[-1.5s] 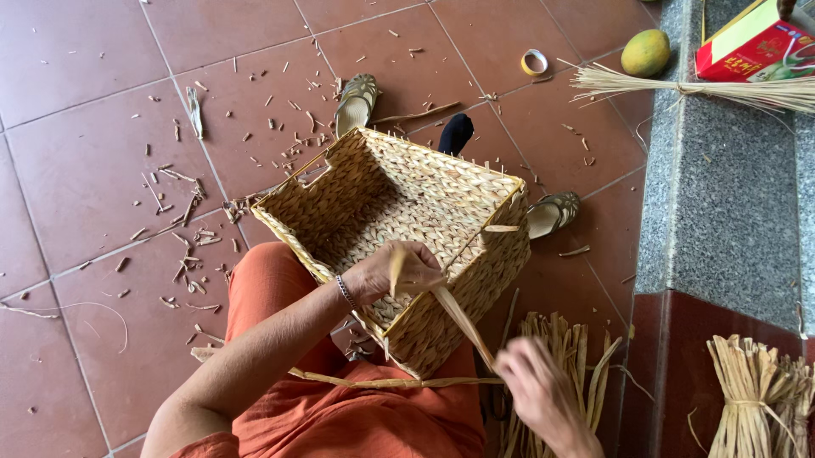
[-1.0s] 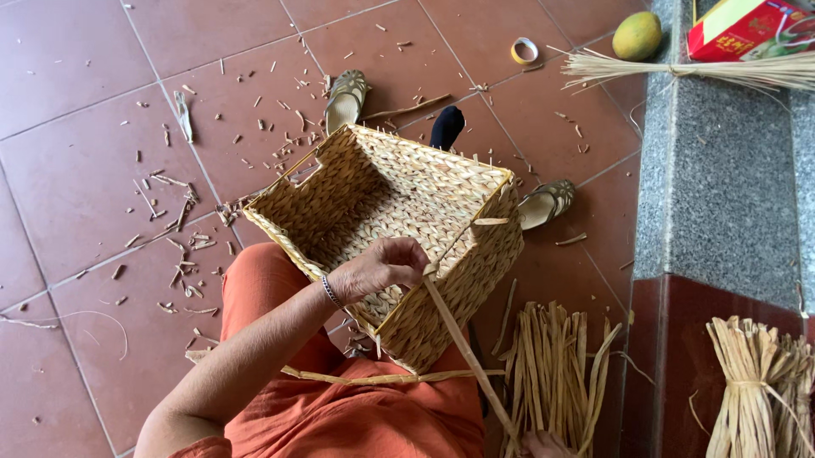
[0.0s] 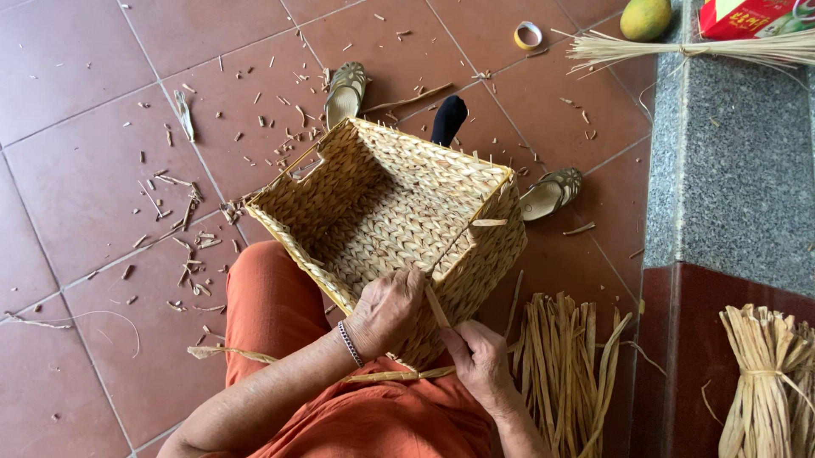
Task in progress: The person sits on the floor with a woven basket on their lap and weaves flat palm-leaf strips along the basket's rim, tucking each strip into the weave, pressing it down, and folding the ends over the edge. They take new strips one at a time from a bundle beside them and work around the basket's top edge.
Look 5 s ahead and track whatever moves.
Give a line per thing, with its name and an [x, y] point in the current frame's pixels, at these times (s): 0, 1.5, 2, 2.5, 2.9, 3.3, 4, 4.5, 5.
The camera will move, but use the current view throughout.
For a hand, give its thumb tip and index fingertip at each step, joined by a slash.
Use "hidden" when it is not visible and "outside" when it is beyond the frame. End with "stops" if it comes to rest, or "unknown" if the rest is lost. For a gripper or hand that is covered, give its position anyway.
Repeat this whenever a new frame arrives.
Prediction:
flat palm-leaf strip: [439, 314] [345, 227] [314, 227] [345, 209] [362, 208] [363, 222] [367, 220] [369, 221] [417, 267]
left hand: [409, 297]/[414, 277] [280, 189]/[277, 177] [245, 193]/[243, 187] [375, 225]/[385, 244] [411, 264]/[411, 253] [417, 264]/[414, 251] [427, 268]/[429, 262] [426, 256]/[433, 261] [416, 252]/[422, 248]
right hand: [445, 329]/[461, 345] [434, 290]/[435, 281] [445, 293]/[432, 281] [448, 292]/[437, 278] [448, 292]/[437, 278] [450, 294]/[438, 277] [442, 292]/[443, 276] [439, 283]/[443, 288] [496, 345]/[503, 351]

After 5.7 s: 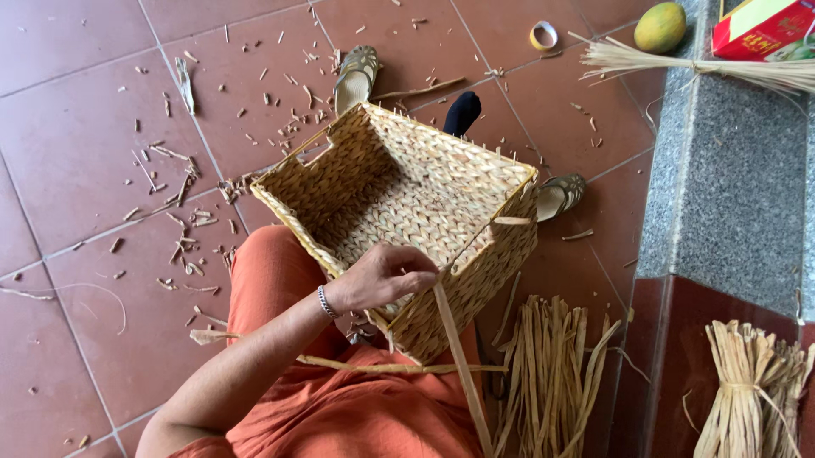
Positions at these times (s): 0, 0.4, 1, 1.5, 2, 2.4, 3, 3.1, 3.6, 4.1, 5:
flat palm-leaf strip: [461, 363] [460, 362] [434, 326] [421, 350] [398, 269] [319, 198] [329, 207] [335, 205] [387, 220] [389, 235] [385, 231]
left hand: [428, 279]/[434, 275] [436, 273]/[423, 279] [423, 301]/[421, 291] [425, 304]/[434, 272] [372, 219]/[387, 221] [303, 172]/[282, 157] [267, 165]/[258, 161] [280, 159]/[301, 177] [403, 265]/[407, 259] [415, 282]/[416, 268] [418, 280]/[424, 274]
right hand: [507, 436]/[506, 427] [476, 355]/[469, 341] [432, 341]/[447, 363] [428, 364]/[427, 368] [441, 280]/[456, 267] [444, 278]/[453, 275] [439, 288]/[445, 280] [439, 289]/[445, 281] [438, 290]/[446, 281] [431, 297]/[447, 283] [431, 296]/[438, 288]

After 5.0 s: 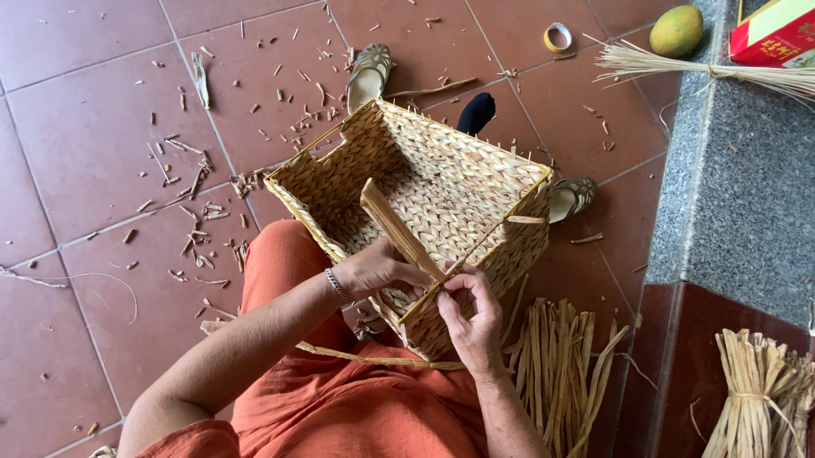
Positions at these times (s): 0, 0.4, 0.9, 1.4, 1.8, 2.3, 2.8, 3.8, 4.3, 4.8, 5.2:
flat palm-leaf strip: [396, 229] [394, 232] [439, 265] [460, 369] [458, 356] [433, 362] [435, 356] [368, 336] [365, 328] [338, 242] [305, 198]
left hand: [427, 279]/[433, 273] [432, 284]/[433, 280] [435, 277]/[438, 274] [433, 285]/[440, 278] [431, 289]/[422, 295] [423, 312]/[416, 308] [426, 306]/[424, 293] [408, 287]/[426, 289] [401, 287]/[414, 275] [335, 244]/[353, 246] [284, 180]/[224, 137]
right hand: [440, 295]/[447, 287] [438, 299]/[444, 291] [474, 351]/[481, 358] [501, 454]/[508, 457] [489, 413]/[485, 398] [427, 354]/[436, 371] [428, 367]/[445, 386] [448, 274]/[456, 273] [452, 278]/[462, 268] [452, 276]/[466, 276] [458, 282]/[465, 269]

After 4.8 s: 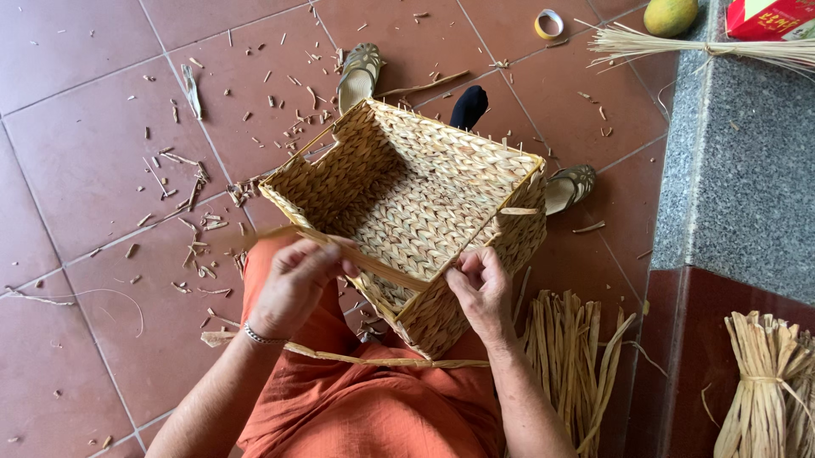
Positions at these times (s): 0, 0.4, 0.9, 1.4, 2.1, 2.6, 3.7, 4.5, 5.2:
flat palm-leaf strip: [334, 247] [299, 204] [326, 212] [392, 235] [376, 255] [389, 259] [421, 282] [460, 370] [435, 333]
left hand: [331, 249]/[349, 249] [277, 188]/[215, 149] [268, 177]/[251, 162] [410, 273]/[415, 258] [409, 298]/[411, 280] [421, 304]/[424, 287] [423, 298]/[429, 282] [419, 305]/[425, 291] [426, 311]/[417, 298]
right hand: [451, 274]/[466, 273] [457, 279]/[464, 266] [442, 308]/[433, 291] [446, 310]/[436, 293] [442, 319]/[426, 302] [447, 322]/[429, 302] [461, 347]/[469, 358] [506, 442]/[519, 446] [441, 352]/[448, 373]

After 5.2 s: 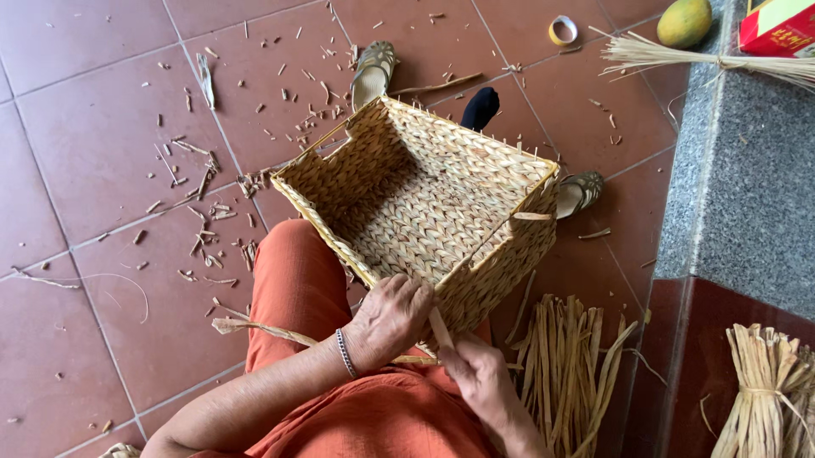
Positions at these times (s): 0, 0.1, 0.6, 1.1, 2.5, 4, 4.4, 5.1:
flat palm-leaf strip: [441, 331] [441, 335] [446, 344] [423, 339] [382, 231] [411, 254] [422, 265] [458, 367]
left hand: [433, 309]/[426, 295] [434, 308]/[429, 296] [439, 301]/[438, 285] [419, 286]/[421, 261] [347, 187]/[364, 199] [426, 299]/[435, 270] [419, 280]/[428, 264] [417, 320]/[423, 304]
right hand: [445, 350]/[451, 372] [448, 360]/[456, 371] [452, 365]/[446, 383] [453, 311]/[442, 298] [440, 319]/[436, 303] [431, 314]/[443, 301] [456, 329]/[458, 335] [508, 444]/[501, 408]

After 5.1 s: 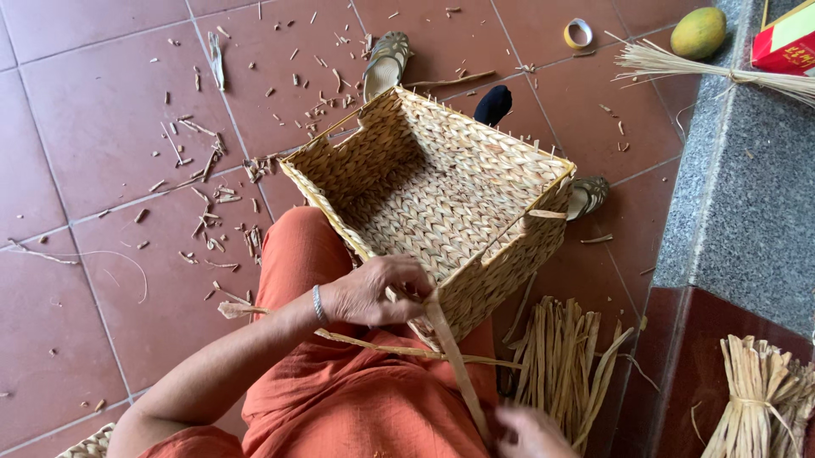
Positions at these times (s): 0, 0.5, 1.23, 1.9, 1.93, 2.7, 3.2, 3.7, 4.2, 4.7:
flat palm-leaf strip: [457, 363] [430, 335] [428, 358] [333, 233] [322, 226] [352, 237] [410, 283] [416, 292] [406, 280] [414, 294]
left hand: [422, 313]/[429, 298] [417, 330]/[416, 300] [421, 344]/[421, 320] [339, 241]/[344, 217] [332, 233]/[331, 206] [318, 184]/[309, 171] [410, 284]/[414, 270] [423, 298]/[429, 282] [422, 287]/[426, 286] [418, 296]/[428, 291]
right hand: [500, 442]/[494, 406] [426, 357]/[438, 369] [424, 389]/[435, 403] [435, 322]/[438, 302] [433, 325]/[438, 301] [413, 331]/[418, 315] [426, 324]/[435, 304] [435, 315]/[440, 303] stops

